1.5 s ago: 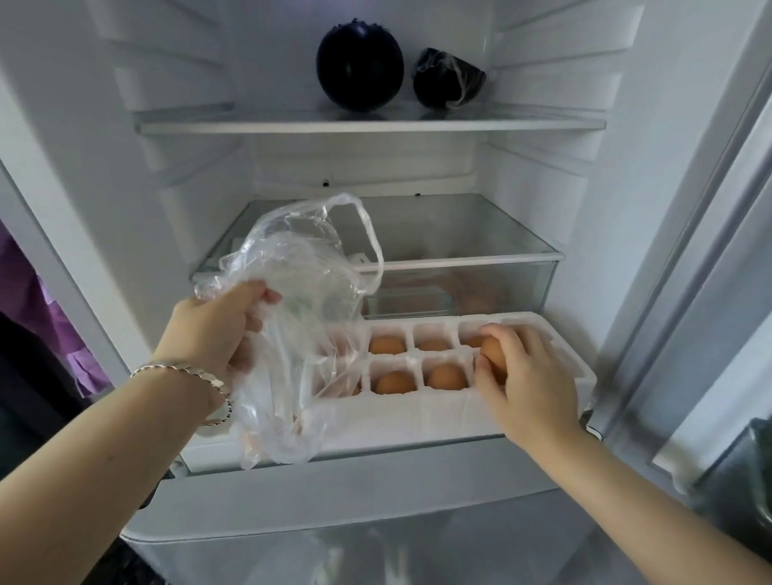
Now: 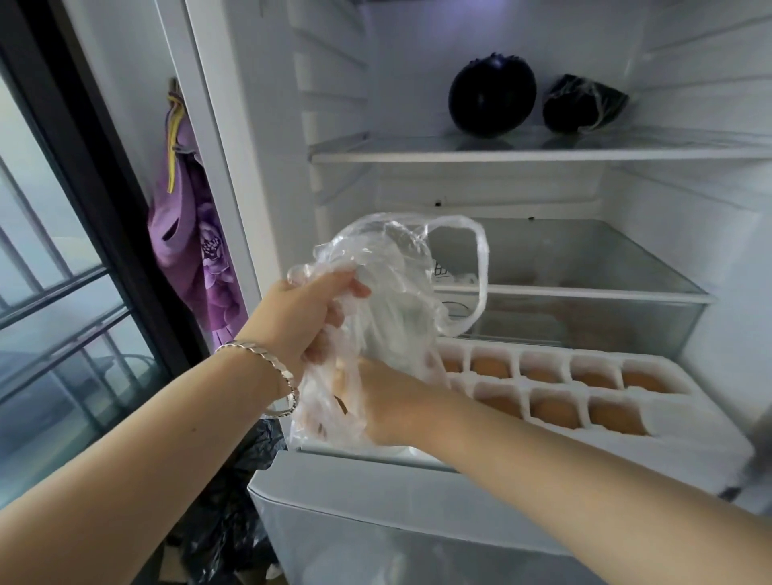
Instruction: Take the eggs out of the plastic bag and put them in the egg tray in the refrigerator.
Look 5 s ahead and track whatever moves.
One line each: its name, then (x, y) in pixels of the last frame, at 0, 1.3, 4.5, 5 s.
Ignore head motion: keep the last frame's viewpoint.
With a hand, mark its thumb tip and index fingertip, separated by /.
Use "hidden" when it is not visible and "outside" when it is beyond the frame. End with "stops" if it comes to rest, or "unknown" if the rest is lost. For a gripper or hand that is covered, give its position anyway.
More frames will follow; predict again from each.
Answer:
clear plastic bag: (374, 326) (334, 463) hidden hidden
white egg tray: (567, 404) (535, 414) hidden hidden
brown egg: (616, 417) (635, 422) hidden hidden
left hand: (360, 271)/(365, 295) (394, 406)/(414, 398) unknown
right hand: (340, 406)/(346, 412) (654, 406)/(647, 384) unknown

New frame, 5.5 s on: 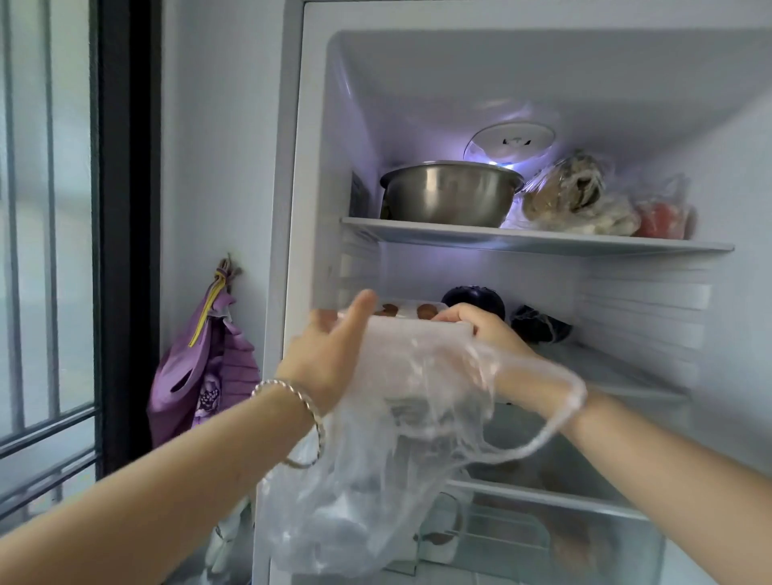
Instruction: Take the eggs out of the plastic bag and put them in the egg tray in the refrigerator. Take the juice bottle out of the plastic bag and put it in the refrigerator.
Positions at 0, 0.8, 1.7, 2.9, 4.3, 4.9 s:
clear plastic bag: (374, 452) (325, 490) (341, 499) hidden hidden hidden
white egg tray: (404, 344) (392, 331) (397, 325) hidden hidden hidden
left hand: (381, 290)/(354, 319) (372, 368)/(394, 301) (374, 380)/(391, 340) unknown
right hand: (423, 356)/(435, 353) (393, 323)/(411, 303) (408, 345)/(445, 304) unknown

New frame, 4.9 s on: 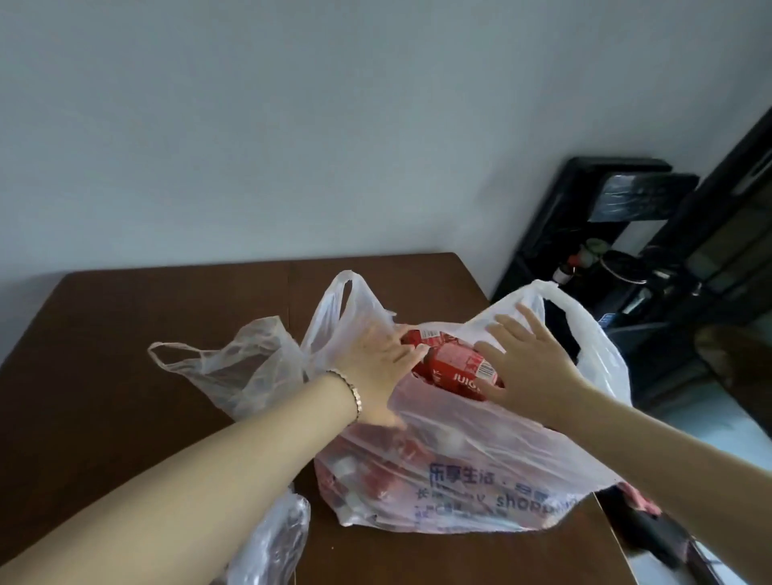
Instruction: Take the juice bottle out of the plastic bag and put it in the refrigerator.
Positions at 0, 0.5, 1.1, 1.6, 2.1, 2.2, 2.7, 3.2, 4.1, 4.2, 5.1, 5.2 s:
red juice bottle: (461, 370) (461, 370) (461, 370) (444, 364) (468, 370) (467, 381) (452, 392) (445, 404) (529, 385) (528, 386) (729, 487) outside
red juice bottle: hidden (367, 359) (367, 359) (372, 367) (370, 377) (387, 376) (397, 396) (391, 402) (440, 345) (445, 351) (627, 344) (727, 423)
red juice bottle: hidden (422, 391) (422, 391) (422, 391) (422, 391) (422, 391) hidden hidden hidden (414, 400) (520, 393) (577, 446)
left hand: (411, 416)/(424, 339) (418, 434)/(372, 454) (349, 479)/(328, 377) (386, 316)/(371, 309) (412, 361)/(385, 351) (417, 362)/(397, 348) (420, 408)/(408, 341) (400, 430)/(401, 352) unknown
right hand: (484, 387)/(500, 367) (535, 405)/(527, 398) (529, 370)/(528, 364) (427, 367)/(435, 336) (436, 365)/(443, 340) (439, 362)/(440, 348) (424, 357)/(444, 343) (391, 378)/(410, 362) (453, 334)/(465, 315) (458, 341)/(467, 321) (662, 348)/(717, 324) outside

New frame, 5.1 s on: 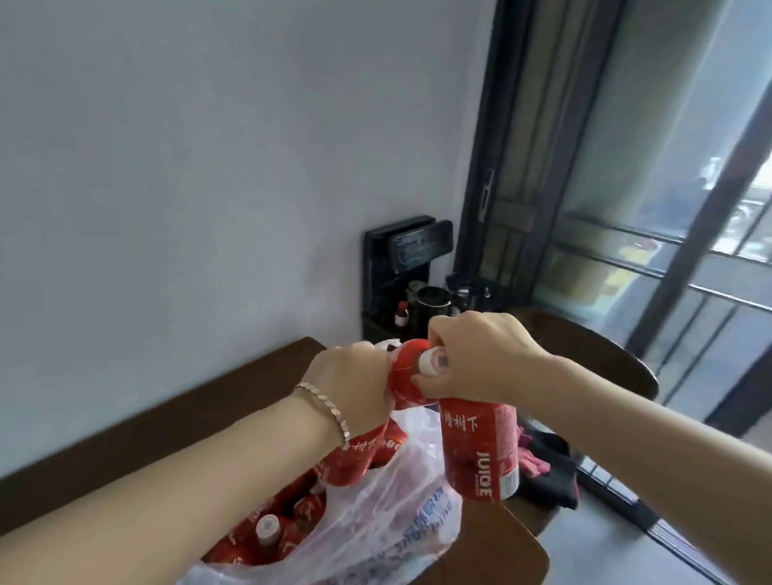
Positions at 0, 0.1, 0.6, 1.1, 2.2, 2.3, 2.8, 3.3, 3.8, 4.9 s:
red juice bottle: (480, 444) (554, 497) hidden hidden hidden hidden hidden hidden hidden hidden
red juice bottle: (409, 372) (478, 402) hidden hidden hidden hidden hidden hidden hidden hidden
red juice bottle: (352, 446) (404, 470) outside hidden hidden hidden hidden hidden hidden hidden
left hand: (405, 360)/(401, 354) (475, 388)/(455, 381) unknown
right hand: (404, 372)/(433, 341) (472, 404)/(505, 372) unknown

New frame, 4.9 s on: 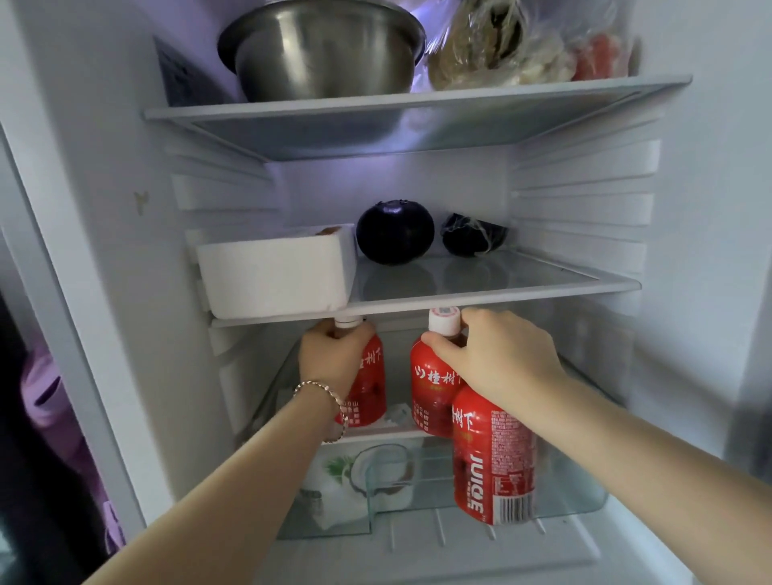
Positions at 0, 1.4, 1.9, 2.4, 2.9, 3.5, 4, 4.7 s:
red juice bottle: (493, 452) (508, 374) (416, 368) (398, 331) (390, 323) (387, 313) (392, 314) hidden
red juice bottle: (437, 380) (422, 370) (379, 351) (352, 338) (347, 331) (352, 330) (354, 326) hidden
red juice bottle: (359, 376) (342, 371) (314, 355) (306, 345) (305, 337) (313, 335) (315, 331) hidden
left hand: (369, 321)/(364, 328) (443, 382)/(388, 328) (359, 370)/(347, 338) (367, 360)/(335, 335) (371, 361)/(370, 339) (357, 358)/(352, 325) (347, 372)/(335, 372) unknown
right hand: (419, 322)/(452, 329) (467, 361)/(524, 303) (386, 355)/(427, 315) (395, 354)/(409, 332) (399, 360)/(384, 339) (405, 355)/(395, 347) (390, 378)/(380, 384) unknown

